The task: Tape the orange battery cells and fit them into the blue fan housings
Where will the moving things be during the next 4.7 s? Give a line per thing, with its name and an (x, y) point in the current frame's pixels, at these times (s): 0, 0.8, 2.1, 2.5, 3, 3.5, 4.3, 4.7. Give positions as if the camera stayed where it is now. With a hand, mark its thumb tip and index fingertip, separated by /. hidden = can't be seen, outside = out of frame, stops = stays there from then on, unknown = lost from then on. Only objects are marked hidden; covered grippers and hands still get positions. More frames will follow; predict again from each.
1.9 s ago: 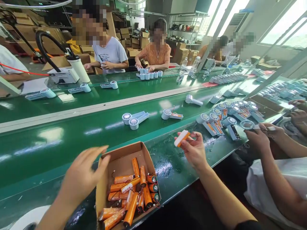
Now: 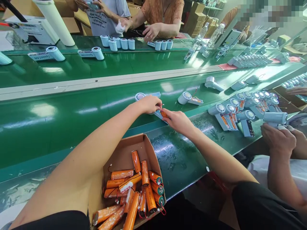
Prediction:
white foam tape roll: (12, 215) outside outside outside outside outside outside outside
orange battery cell: (164, 114) (208, 105) stops
orange battery cell: hidden hidden hidden hidden (113, 183) (111, 208) (127, 195) (146, 178)
light blue fan housing: (158, 114) (202, 104) stops
left hand: (158, 109)/(160, 111) outside/(24, 225) outside outside outside outside outside outside/(129, 229)
right hand: (163, 119)/(159, 111) (169, 113)/(167, 107) outside (118, 174)/(121, 171) (124, 176)/(111, 184) (113, 211)/(120, 212) outside/(126, 205) (143, 184)/(144, 161)

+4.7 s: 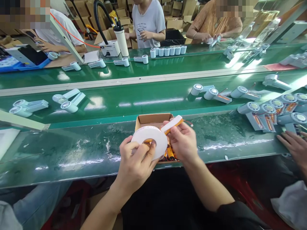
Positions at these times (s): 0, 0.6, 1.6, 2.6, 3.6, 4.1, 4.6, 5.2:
white foam tape roll: (150, 142) (105, 144) (105, 144) (105, 144) (105, 144) (105, 150) (94, 150) (134, 154)
orange battery cell: (173, 125) (242, 127) (191, 98) (183, 104) (182, 105) (214, 93) stops
orange battery cell: hidden hidden hidden hidden hidden hidden (142, 142) (155, 143)
light blue fan housing: (201, 89) (201, 89) (170, 109) (178, 107) (180, 102) (208, 90) stops
left hand: (158, 154)/(161, 145) (147, 119)/(147, 111) (166, 108)/(167, 110) (173, 111)/(175, 108) (143, 113)/(144, 108) (106, 162)/(106, 154) (111, 161)/(109, 155) (126, 163)/(137, 156)
right hand: (171, 124)/(171, 119) (236, 127)/(244, 126) (187, 102)/(189, 95) (181, 109)/(182, 103) (181, 106)/(182, 107) (165, 113)/(168, 109) (147, 162)/(149, 155) (159, 140)/(152, 136)

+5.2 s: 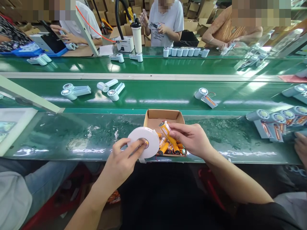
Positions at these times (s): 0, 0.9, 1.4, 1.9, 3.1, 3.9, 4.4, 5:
white foam tape roll: (143, 142) (170, 155) (118, 129) (118, 129) (118, 129) (114, 131) (111, 131) (105, 131)
orange battery cell: (167, 132) (250, 106) (240, 122) (202, 95) (172, 100) (196, 97) stops
light blue fan housing: (116, 92) (116, 92) (116, 92) (167, 100) (168, 99) (190, 95) stops
left hand: (134, 150)/(146, 145) (159, 156)/(161, 147) (126, 107)/(124, 103) (156, 104)/(158, 104) (169, 98)/(170, 99) (114, 140)/(114, 135) unknown
right hand: (168, 132)/(162, 128) (240, 113)/(241, 106) (231, 123)/(253, 121) (197, 102)/(204, 95) (170, 107)/(169, 102) (174, 115)/(171, 114) (149, 193)/(154, 197) (148, 163)/(154, 166)

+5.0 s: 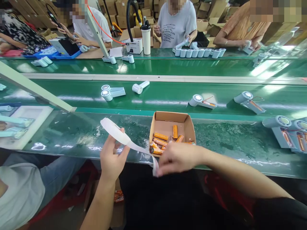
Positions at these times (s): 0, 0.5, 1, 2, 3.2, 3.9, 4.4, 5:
white foam tape roll: (114, 131) (132, 134) (144, 133) (161, 151) (112, 137) stops
orange battery cell: (161, 136) (166, 124) (171, 128) (268, 103) (227, 103) (206, 96) (201, 100) (203, 103)
light blue fan housing: (140, 87) (140, 87) (140, 87) (140, 87) (188, 105) (194, 103) stops
left hand: (128, 142)/(123, 130) (137, 146)/(137, 137) (139, 144)/(150, 136) (160, 156)/(162, 146) (173, 110)/(175, 112) (183, 108)/(182, 109) (188, 101)/(188, 104) (191, 99)/(192, 102)
right hand: (156, 167)/(161, 170) (164, 124)/(160, 123) (170, 133)/(163, 124) (248, 110)/(243, 107) (218, 112)/(224, 107) (192, 108)/(192, 101) (192, 109)/(188, 105) (190, 112)/(186, 109)

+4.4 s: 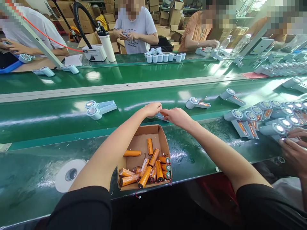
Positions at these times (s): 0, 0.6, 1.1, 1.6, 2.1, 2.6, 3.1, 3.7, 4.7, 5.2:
white foam tape roll: (71, 176) (71, 176) (71, 176) (72, 178) (73, 177) (93, 170) (112, 171) (121, 169) (77, 183) (82, 179)
orange battery cell: (164, 114) (164, 121) (164, 127) (157, 137) stops
orange battery cell: (132, 153) (132, 153) (132, 153) (132, 153) (132, 153) (132, 152) (136, 165) (141, 161) (163, 201) (155, 218)
light blue fan housing: (158, 116) (160, 115) (163, 115) (193, 102) stops
left hand: (160, 109)/(160, 112) (163, 107)/(164, 109) (165, 107)/(165, 103) (74, 189)/(78, 171) (75, 191)/(71, 188) (100, 182)/(96, 177) (102, 186)/(116, 177) (109, 182)/(127, 172) (89, 199)/(86, 186) outside
right hand: (164, 117)/(161, 113) (163, 120)/(160, 117) (167, 116)/(167, 116) (172, 102)/(170, 102) outside/(102, 225) (133, 155)/(131, 148) (135, 173)/(125, 152) (144, 172)/(131, 152) (167, 201)/(162, 168) outside/(119, 227)

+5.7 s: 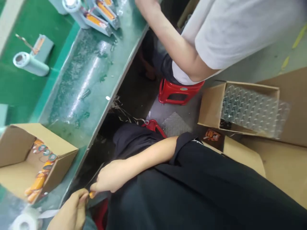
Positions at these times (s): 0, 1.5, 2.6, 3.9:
orange battery cell: (93, 194) hidden (111, 166) hidden
right hand: (104, 186)/(99, 191) (113, 180)/(95, 185) (116, 171)/(104, 174) unknown

